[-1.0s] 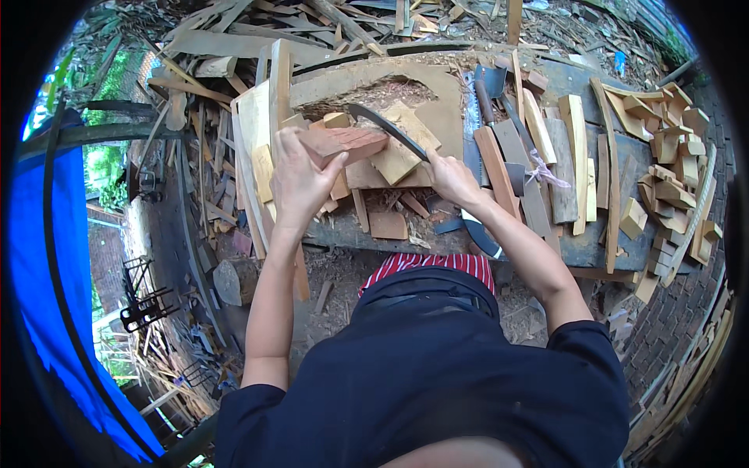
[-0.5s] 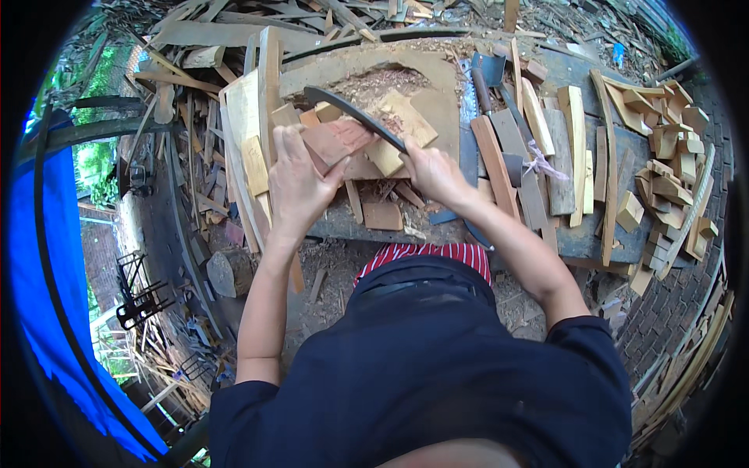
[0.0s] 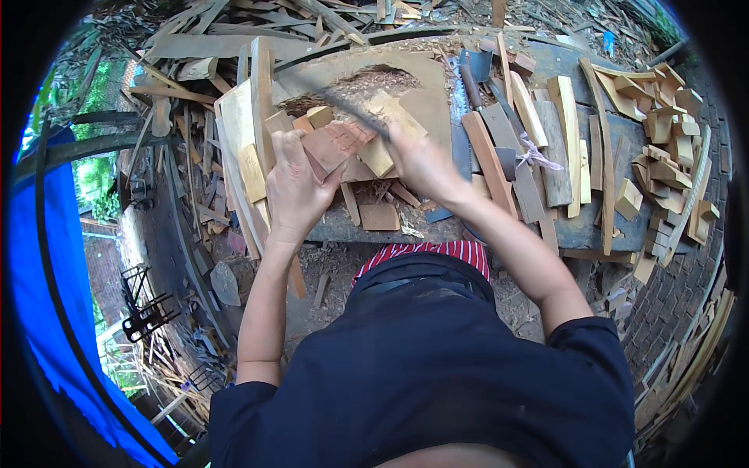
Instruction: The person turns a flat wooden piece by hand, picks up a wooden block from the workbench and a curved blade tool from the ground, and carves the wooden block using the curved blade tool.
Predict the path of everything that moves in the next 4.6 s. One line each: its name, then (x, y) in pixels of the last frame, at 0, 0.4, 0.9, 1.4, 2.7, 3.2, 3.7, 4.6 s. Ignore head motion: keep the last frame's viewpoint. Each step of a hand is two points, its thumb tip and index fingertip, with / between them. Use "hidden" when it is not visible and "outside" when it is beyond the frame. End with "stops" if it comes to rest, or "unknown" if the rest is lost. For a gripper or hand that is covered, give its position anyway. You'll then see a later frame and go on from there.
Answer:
reddish-brown wooden block: (336, 144) (332, 152) (323, 155) (329, 155) (315, 144) stops
dark curved blade tool: (339, 103) (327, 41) (324, 59) (318, 96) (264, 50) (281, 52) (267, 56) (324, 115)
left hand: (339, 167)/(303, 136) (333, 171)/(302, 139) (323, 179)/(294, 146) (330, 178)/(302, 143) (323, 154)/(277, 137) (327, 152)/(283, 138) (327, 153)/(279, 137) (326, 155)/(280, 131)
right hand: (387, 143)/(391, 127) (368, 114)/(373, 95) (386, 119)/(391, 105) (375, 139)/(375, 119) (352, 129)/(355, 108) (351, 128)/(352, 108) (352, 129)/(357, 109) (375, 150)/(373, 133)

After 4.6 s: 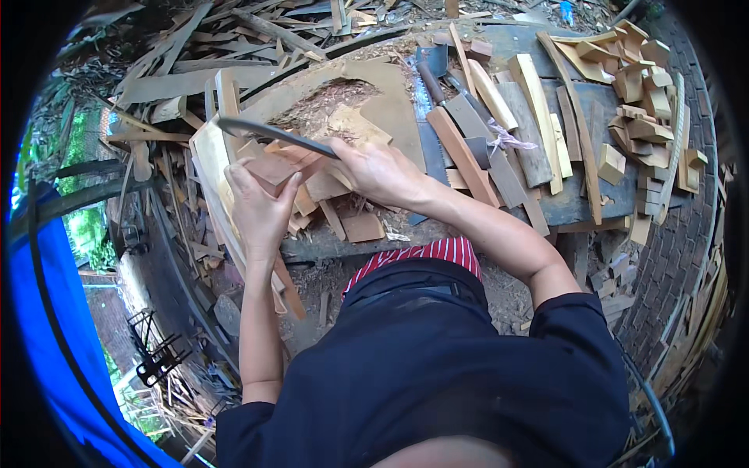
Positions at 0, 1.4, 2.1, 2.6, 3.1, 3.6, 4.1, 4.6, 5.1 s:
dark curved blade tool: (284, 137) (278, 130) (311, 140) (305, 133) (271, 79) (244, 91) (277, 112) (300, 118) (296, 135)
left hand: (294, 175)/(246, 159) (283, 165)/(236, 164) (291, 166)/(243, 161) (291, 158)/(243, 150) (292, 180)/(244, 172) (290, 174)/(244, 166) (291, 174)/(244, 166) (291, 181)/(247, 168) (303, 195)/(260, 177)
right hand: (340, 163)/(335, 145) (332, 159)/(339, 146) (360, 168)/(365, 160) (355, 154)/(357, 144) (335, 134)/(343, 122) (331, 142)/(333, 130) (347, 152)/(349, 141) (358, 153)/(361, 141) (353, 165)/(355, 155)

